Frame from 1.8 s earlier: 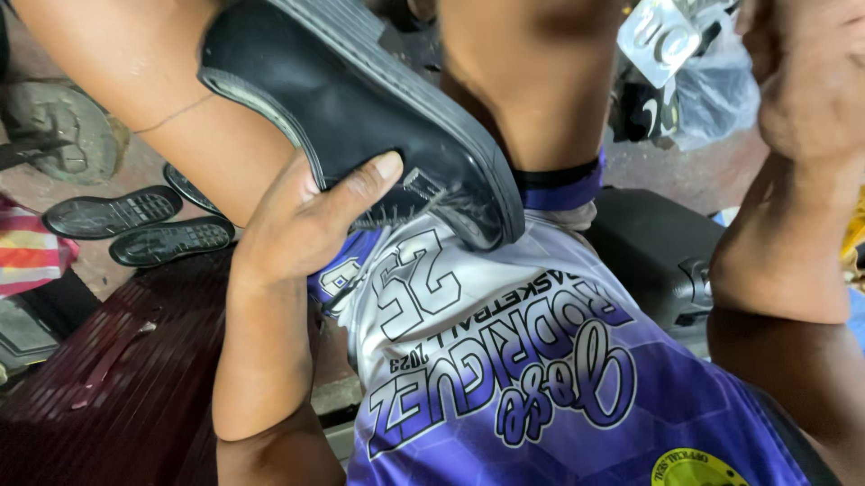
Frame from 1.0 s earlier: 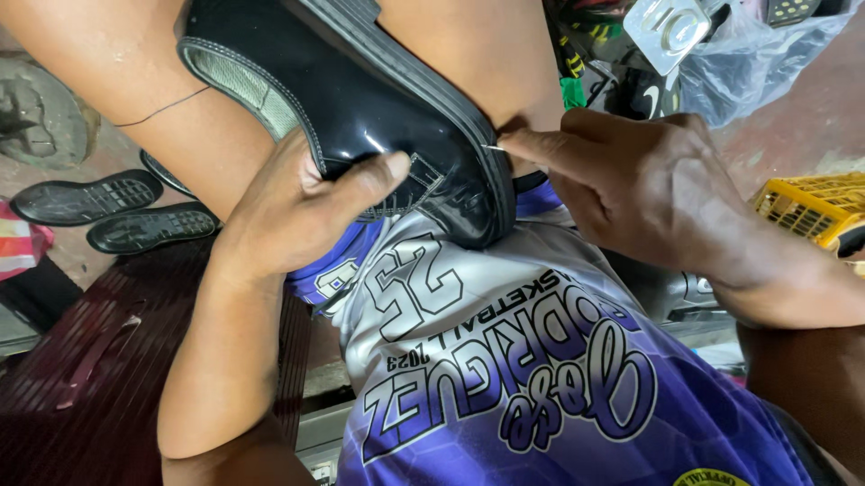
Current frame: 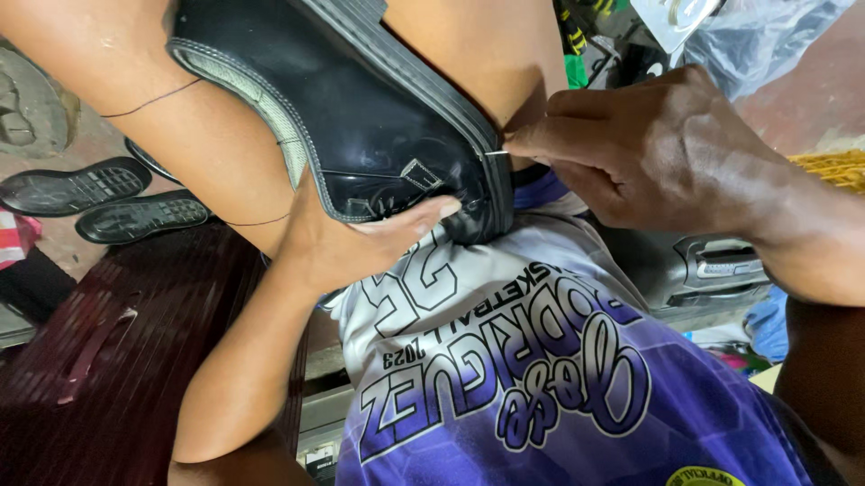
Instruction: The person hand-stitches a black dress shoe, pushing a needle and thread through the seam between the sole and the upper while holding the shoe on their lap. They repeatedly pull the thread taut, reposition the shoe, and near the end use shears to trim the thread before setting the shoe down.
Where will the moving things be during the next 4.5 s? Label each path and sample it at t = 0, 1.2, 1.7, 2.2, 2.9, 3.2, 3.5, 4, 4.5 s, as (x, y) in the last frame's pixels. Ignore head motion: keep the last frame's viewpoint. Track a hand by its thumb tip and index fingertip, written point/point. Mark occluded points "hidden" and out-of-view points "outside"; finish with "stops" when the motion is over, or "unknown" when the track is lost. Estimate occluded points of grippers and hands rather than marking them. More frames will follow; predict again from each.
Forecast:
black dress shoe: (358, 108) (361, 105) (429, 89) (402, 87) (444, 53) (387, 69) (347, 71) (337, 100) (329, 113)
stitching awl with wooden handle: (511, 151) (501, 167) (594, 91) (609, 68) (612, 62) (574, 97) (528, 121) (506, 136) (507, 138)
black thread: (155, 97) (155, 97) (177, 85) (156, 85) (158, 51) (267, 206) (124, 68) (178, 141) (200, 144)
left hand: (452, 213)/(431, 173) (479, 178)/(452, 143) (317, 217)/(272, 172) (346, 187)/(332, 145) (297, 201)/(277, 187) (177, 160)/(216, 184) (330, 131)/(337, 129) (370, 165)/(361, 128) (391, 171)/(395, 142)
right hand: (550, 156)/(519, 144) (536, 142)/(556, 128) (573, 108)/(577, 93) (583, 89)/(581, 79) (581, 82)/(583, 71) (562, 104)/(555, 93) (523, 135)/(530, 114) (522, 153)/(523, 126) (521, 146)/(528, 125)

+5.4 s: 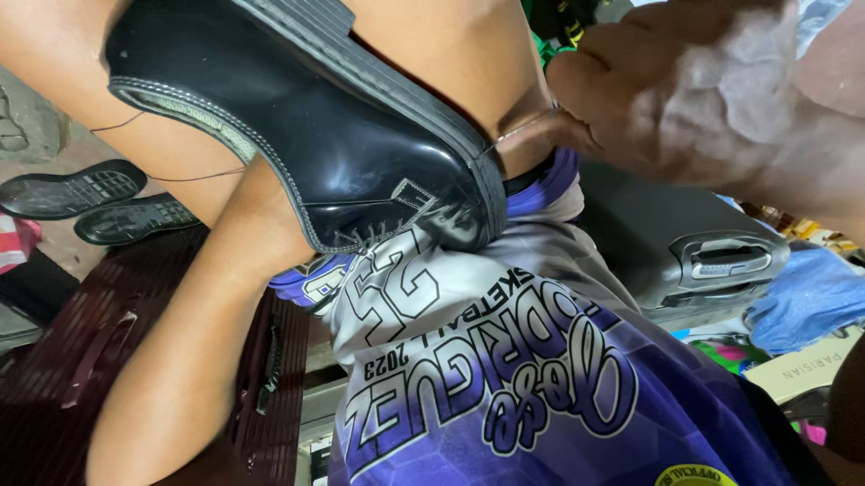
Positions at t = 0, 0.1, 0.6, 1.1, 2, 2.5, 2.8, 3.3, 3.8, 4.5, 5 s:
black dress shoe: (318, 115) (314, 111) (298, 108) (301, 98) (299, 97) (261, 127) (267, 125) (307, 96) (308, 94) (326, 97) (352, 96)
stitching awl with wooden handle: (530, 124) (538, 139) (562, 129) hidden hidden (490, 171) (560, 154) (533, 134) (551, 132) (578, 129) (519, 130)
black thread: (196, 175) (190, 178) (510, 138) (199, 170) (207, 170) (184, 184) (197, 193) (232, 163) (496, 76) (239, 167) (138, 76)
left hand: (371, 176)/(377, 159) (376, 181)/(369, 167) (478, 245)/(475, 209) (460, 170)/(464, 156) (444, 186)/(439, 176) (354, 222)/(336, 197) (413, 207)/(409, 136) (509, 198)/(466, 39) (519, 199)/(451, 33) (181, 190)/(144, 150) (112, 261)/(164, 253)
right hand: (524, 145)/(591, 92) (545, 147)/(614, 100) (551, 141)/(637, 112) (507, 204)/(554, 156) (523, 213)/(520, 169) (472, 180)/(472, 174) (528, 198)/(533, 202) (476, 152)/(503, 141) outside (558, 164)/(556, 98) (453, 166)/(478, 95)

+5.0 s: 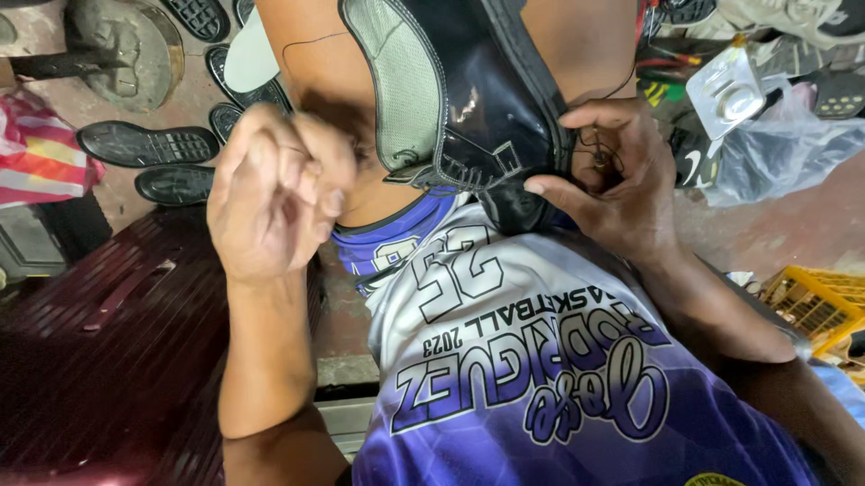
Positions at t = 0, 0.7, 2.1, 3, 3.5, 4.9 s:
black dress shoe: (466, 101) (454, 96) (461, 84) (457, 99) (455, 98) (449, 104)
stitching awl with wooden handle: (600, 157) (591, 164) hidden (685, 110) (571, 165) (553, 173)
black thread: (318, 39) (320, 133) (332, 96) (336, 101) (349, 114) (349, 114)
left hand: (276, 158)/(306, 170) (149, 93)/(128, 81) (466, 183)/(447, 123) (443, 189)/(464, 153) (472, 220)/(477, 182) (518, 190)/(500, 156)
right hand: (531, 179)/(574, 121) (529, 190)/(574, 133) (613, 133)/(608, 157) (724, 68)/(669, 90) (608, 189)/(581, 154) (581, 182)/(569, 170)

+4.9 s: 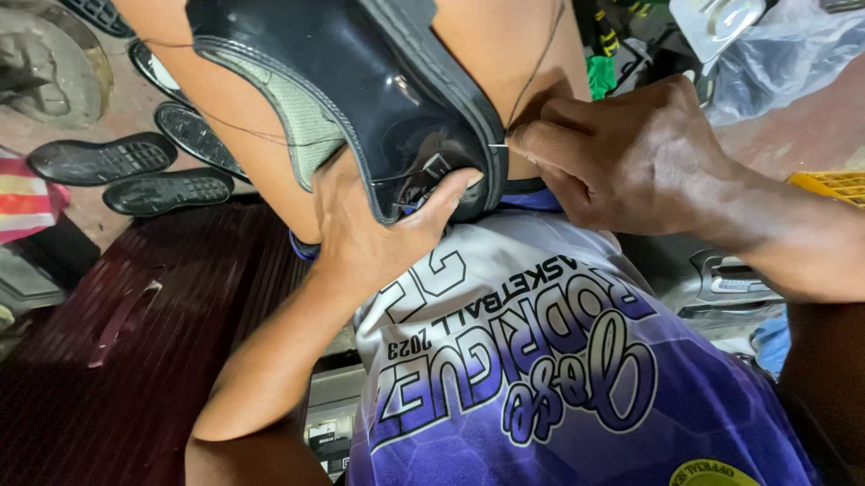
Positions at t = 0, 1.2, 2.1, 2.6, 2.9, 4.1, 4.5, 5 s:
black dress shoe: (372, 88) (442, 72) (367, 72) (361, 77) (370, 77) (349, 78) (351, 70) (339, 71)
stitching awl with wooden handle: (511, 146) (589, 95) (510, 129) (504, 134) (494, 132) (581, 130) (592, 134) (607, 140)
black thread: (250, 132) (232, 62) (208, 71) (204, 79) (204, 75) (531, 121) (529, 74) (529, 156)
left hand: (471, 175)/(444, 139) (349, 208)/(293, 167) (346, 120)/(383, 83) (380, 142)/(388, 104) (381, 141)/(390, 111) (541, 181)/(536, 142) (507, 160)/(508, 146) (491, 175)/(521, 52)
right hand: (545, 151)/(528, 140) (558, 105)/(572, 91) (509, 146)/(525, 127) (506, 144)/(516, 126) (530, 150)/(530, 135) (575, 148)/(666, 117) (548, 205)/(571, 140) (556, 167)/(572, 155)

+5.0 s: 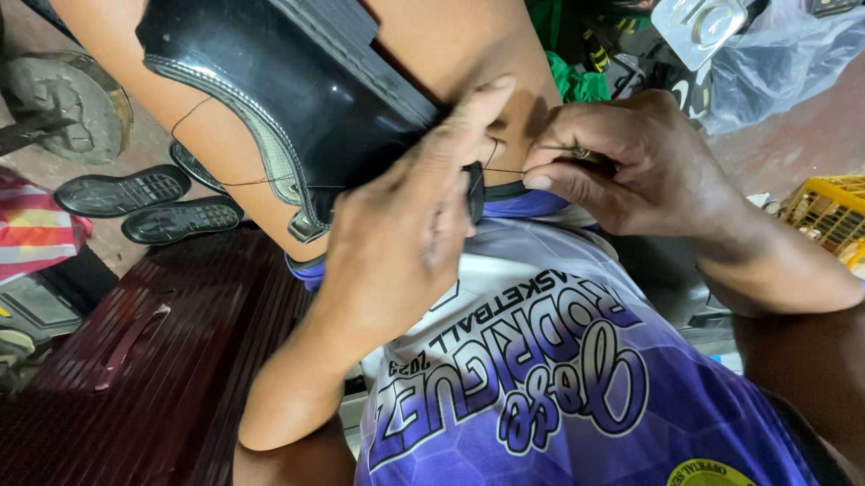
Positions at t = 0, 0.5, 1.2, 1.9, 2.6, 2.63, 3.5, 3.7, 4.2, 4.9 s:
black dress shoe: (314, 101) (312, 104) (316, 112) (352, 106) (350, 106) (347, 108) (350, 105) (345, 112) (343, 102) (351, 87)
stitching awl with wooden handle: (578, 151) (531, 150) (522, 153) (513, 156) (507, 153) (507, 153) (510, 144) (510, 150) hidden hidden
black thread: (500, 169) (246, 183) (250, 181) (501, 136) (285, 145) (295, 139) (210, 140) (221, 137) (206, 137) (189, 93)
left hand: (464, 189)/(474, 74) (500, 215)/(441, 63) (499, 211)/(465, 80) (278, 148)/(288, 166) (40, 200)/(38, 212) (65, 202)/(57, 209) (371, 157)/(358, 145) (369, 174)/(351, 131) (389, 182)/(369, 154) (333, 188)/(358, 131)
right hand: (533, 180)/(547, 167) (514, 150)/(518, 155) (525, 178)/(511, 151) (451, 190)/(477, 119) (450, 185)/(477, 123) (450, 185)/(477, 121) (476, 176)/(496, 124) (498, 163)/(521, 157) (450, 150)/(470, 151) outside/(557, 14)

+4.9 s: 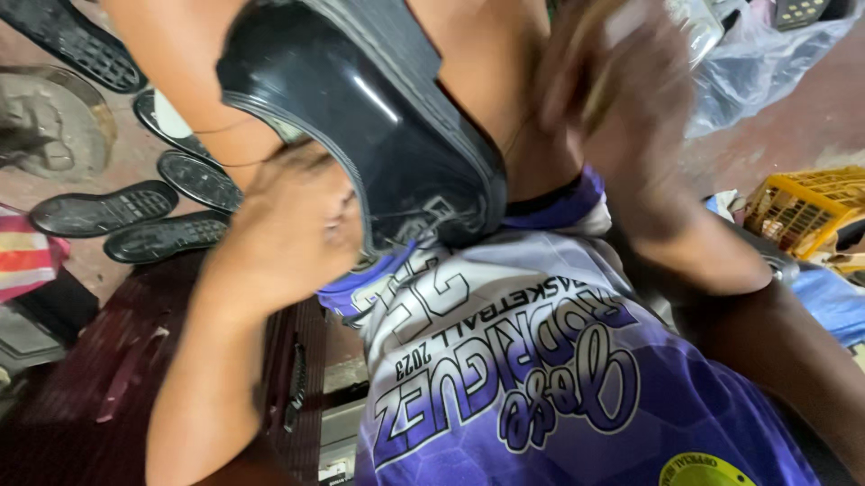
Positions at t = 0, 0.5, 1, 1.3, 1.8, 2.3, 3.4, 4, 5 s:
black dress shoe: (372, 115) (357, 126) (361, 132) (364, 131) (363, 138) (352, 132) (381, 147) (384, 140) (377, 144)
stitching awl with wooden handle: hidden (521, 150) (495, 167) (481, 161) (490, 167) (478, 171) (521, 147) (520, 153) (478, 168)
black thread: (223, 128) (262, 177) (262, 177) (262, 177) (262, 177) (262, 177) (223, 133) (216, 141) (213, 128)
left hand: (354, 210)/(379, 156) (417, 204)/(417, 181) (417, 203)/(412, 185) (428, 217)/(422, 198) (442, 214)/(424, 186) (452, 197)/(434, 176) (306, 249)/(278, 203) (282, 217)/(294, 234) (368, 178)/(377, 147)
right hand: (582, 35)/(568, 51) (559, 151)/(531, 135) (536, 179)/(497, 154) (534, 186)/(493, 151) (525, 171)/(506, 159) (509, 161)/(499, 164) (505, 158)/(517, 147) (499, 151)/(508, 150) (497, 169)/(496, 169)

